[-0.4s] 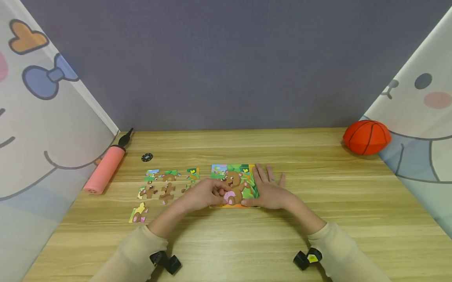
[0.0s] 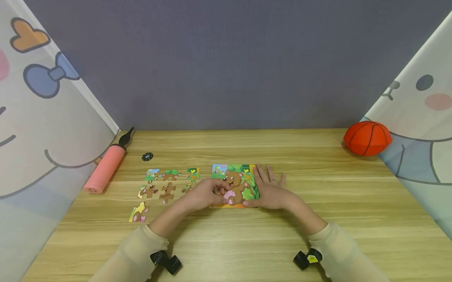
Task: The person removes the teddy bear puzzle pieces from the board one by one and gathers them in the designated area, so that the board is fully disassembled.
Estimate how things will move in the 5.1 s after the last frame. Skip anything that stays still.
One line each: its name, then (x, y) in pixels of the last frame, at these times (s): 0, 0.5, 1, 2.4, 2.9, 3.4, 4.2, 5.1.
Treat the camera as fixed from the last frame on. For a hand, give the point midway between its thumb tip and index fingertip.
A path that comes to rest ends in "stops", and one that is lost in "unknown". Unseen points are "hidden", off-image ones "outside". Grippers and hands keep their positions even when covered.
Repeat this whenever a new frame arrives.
puzzle piece with pink bear belly and foot: (234, 197) (235, 196) (234, 195) (192, 199) (179, 203) (169, 208) (163, 212) (162, 213)
left hand: (228, 201) (228, 196) (227, 194) (185, 197) (171, 201) (161, 206) (155, 205) (191, 202)

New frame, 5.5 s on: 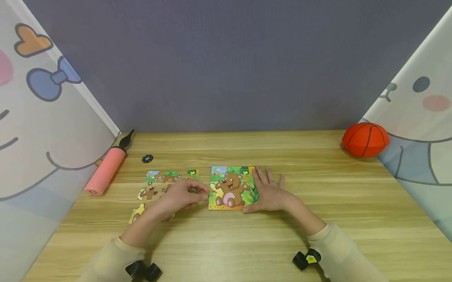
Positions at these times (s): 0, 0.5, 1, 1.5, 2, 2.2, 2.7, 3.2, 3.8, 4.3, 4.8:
green leafy corner puzzle piece: (250, 200) (250, 200) (250, 200) (250, 200) (250, 197) (250, 197) (249, 194) (240, 193) (224, 198) (213, 202) (202, 206)
left hand: (206, 198) (227, 198) (239, 198) (246, 197) (246, 195) (245, 194) (245, 191) (233, 188) (221, 193) (208, 198) (197, 202)

